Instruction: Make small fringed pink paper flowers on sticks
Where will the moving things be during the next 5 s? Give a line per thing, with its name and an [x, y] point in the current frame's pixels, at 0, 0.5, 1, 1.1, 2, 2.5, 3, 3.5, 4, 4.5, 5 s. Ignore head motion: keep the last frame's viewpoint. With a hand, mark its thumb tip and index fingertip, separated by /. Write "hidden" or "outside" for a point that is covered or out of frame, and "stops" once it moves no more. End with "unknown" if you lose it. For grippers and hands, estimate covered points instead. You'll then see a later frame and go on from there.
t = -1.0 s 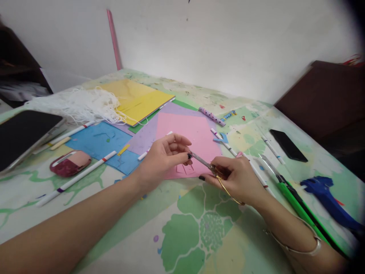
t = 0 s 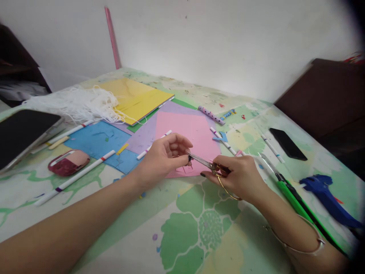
gold-handled scissors: [216, 167] [218, 164] [214, 166] [214, 165] [217, 165] [215, 165] [215, 165] [215, 165] [220, 158] stops
left hand: [191, 159]/[192, 147] [194, 155]/[190, 146] [191, 155]/[189, 145] [191, 155]/[189, 145] [194, 158]/[188, 146] [193, 161]/[188, 149] [193, 161]/[188, 149] [192, 161]/[189, 150] [188, 153]/[186, 148] [189, 153]/[186, 148] [170, 147]/[170, 143]
right hand: [205, 171]/[219, 176] [206, 167]/[222, 174] [206, 169]/[215, 170] [208, 167]/[216, 169] [212, 166]/[220, 167] [213, 167]/[219, 166] [213, 167]/[220, 167] [212, 168]/[220, 169] [213, 161]/[223, 164] stops

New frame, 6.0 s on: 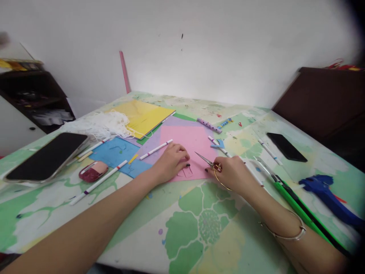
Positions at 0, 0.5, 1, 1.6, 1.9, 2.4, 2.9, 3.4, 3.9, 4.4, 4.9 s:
gold-handled scissors: [213, 166] [212, 166] [213, 166] [210, 168] [208, 168] [211, 166] [212, 165] [209, 166] [211, 165] [211, 175] [208, 175]
small pink paper strip: [184, 166] [184, 163] [183, 163] [197, 168] [197, 172] [198, 171] [198, 172] [199, 174] [190, 164] [186, 154] [188, 155]
left hand: [188, 162]/[189, 161] [186, 163]/[186, 161] [184, 162]/[183, 163] [200, 165]/[194, 168] [200, 168]/[196, 172] [200, 169]/[200, 174] [197, 170]/[200, 172] [200, 171]/[198, 172] [193, 161]/[187, 162] [186, 152]/[186, 151] [189, 153]/[186, 153]
right hand: [211, 168]/[217, 172] [210, 169]/[216, 173] [210, 169]/[216, 173] [200, 171]/[199, 165] [200, 172]/[200, 171] [201, 170]/[203, 172] [202, 169]/[203, 173] [200, 170]/[201, 173] [201, 169]/[209, 175] [199, 178]/[211, 184] [196, 177]/[210, 183]

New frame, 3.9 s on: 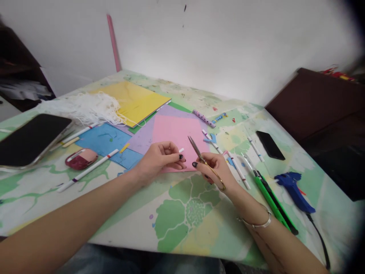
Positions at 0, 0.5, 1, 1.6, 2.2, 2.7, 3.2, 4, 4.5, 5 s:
gold-handled scissors: [202, 160] [201, 169] [199, 169] stops
small pink paper strip: [183, 158] [180, 149] stops
left hand: [186, 156]/[180, 156] [180, 146]/[179, 145] [182, 148]/[179, 147] [182, 146]/[179, 146] [180, 145]/[178, 145] [179, 145]/[177, 145] [180, 145]/[177, 145] [180, 146]/[178, 147] stops
right hand: [193, 164]/[199, 169] [190, 171]/[200, 177] [188, 170]/[199, 176] [187, 169]/[199, 177] [187, 171]/[200, 177] [187, 172]/[202, 177] [187, 172]/[201, 177] [185, 169]/[199, 176] stops

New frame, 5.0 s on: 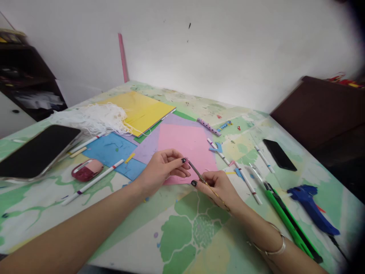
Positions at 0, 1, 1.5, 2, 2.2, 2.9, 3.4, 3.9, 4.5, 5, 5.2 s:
gold-handled scissors: [204, 181] [210, 177] [207, 178] [209, 177] [205, 182] [202, 185] [202, 185] [206, 179] [206, 180] [208, 175] [209, 175]
small pink paper strip: [186, 163] [194, 180] [194, 183] [194, 181] [190, 175] [188, 169] [188, 169] [188, 171] [194, 183] [195, 178] [197, 180]
left hand: [187, 160]/[184, 161] [196, 179]/[192, 179] [197, 182]/[191, 182] [195, 181]/[191, 181] [192, 174]/[188, 173] [188, 168]/[185, 169] [188, 169]/[185, 169] [190, 169]/[183, 168] [196, 183]/[194, 182] [196, 177]/[193, 173] [201, 181]/[195, 180]
right hand: [192, 182]/[207, 191] [197, 177]/[195, 176] [198, 183]/[195, 181] [200, 181]/[199, 183] [196, 186]/[202, 193] [194, 189]/[203, 197] [194, 189]/[205, 197] [197, 180]/[206, 190] [196, 183]/[197, 184] [199, 180]/[198, 181] [200, 178]/[200, 179]

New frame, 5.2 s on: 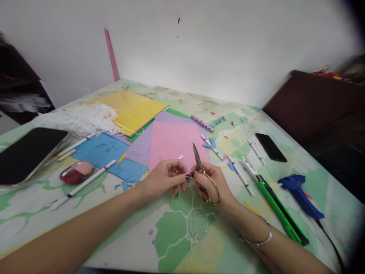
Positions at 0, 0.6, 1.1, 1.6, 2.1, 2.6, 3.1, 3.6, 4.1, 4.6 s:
gold-handled scissors: [201, 170] [197, 178] [196, 179] [196, 179] [195, 179] [196, 178] stops
small pink paper strip: [190, 176] [176, 156] [177, 157] [176, 157] [177, 157] [177, 157] [177, 158] [176, 159] [176, 160] [175, 162]
left hand: [193, 177]/[187, 176] [176, 153]/[176, 155] [178, 154]/[176, 155] [178, 155]/[177, 156] [177, 155]/[176, 156] [178, 154]/[177, 155] [177, 155]/[176, 155] [177, 156]/[177, 158] [177, 159]/[176, 159] [177, 160]/[177, 160]
right hand: [192, 173]/[193, 175] [189, 181]/[199, 188] [186, 181]/[199, 189] [186, 181]/[200, 188] [186, 182]/[200, 189] [185, 182]/[199, 188] [185, 181]/[199, 189] [187, 182]/[201, 189] [190, 184]/[202, 189] [191, 185]/[205, 188]

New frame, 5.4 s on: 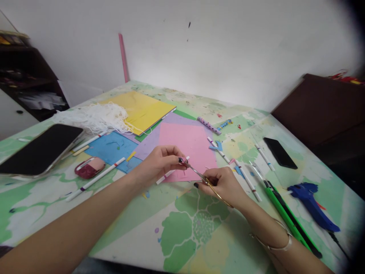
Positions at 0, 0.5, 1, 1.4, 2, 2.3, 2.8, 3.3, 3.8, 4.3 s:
left hand: [185, 160]/[185, 161] [187, 161]/[186, 162] [188, 161]/[187, 162] [188, 159]/[187, 162] [188, 160]/[188, 164] [188, 163]/[189, 168] stops
right hand: [197, 185]/[212, 190] [196, 184]/[210, 190] [195, 184]/[208, 190] stops

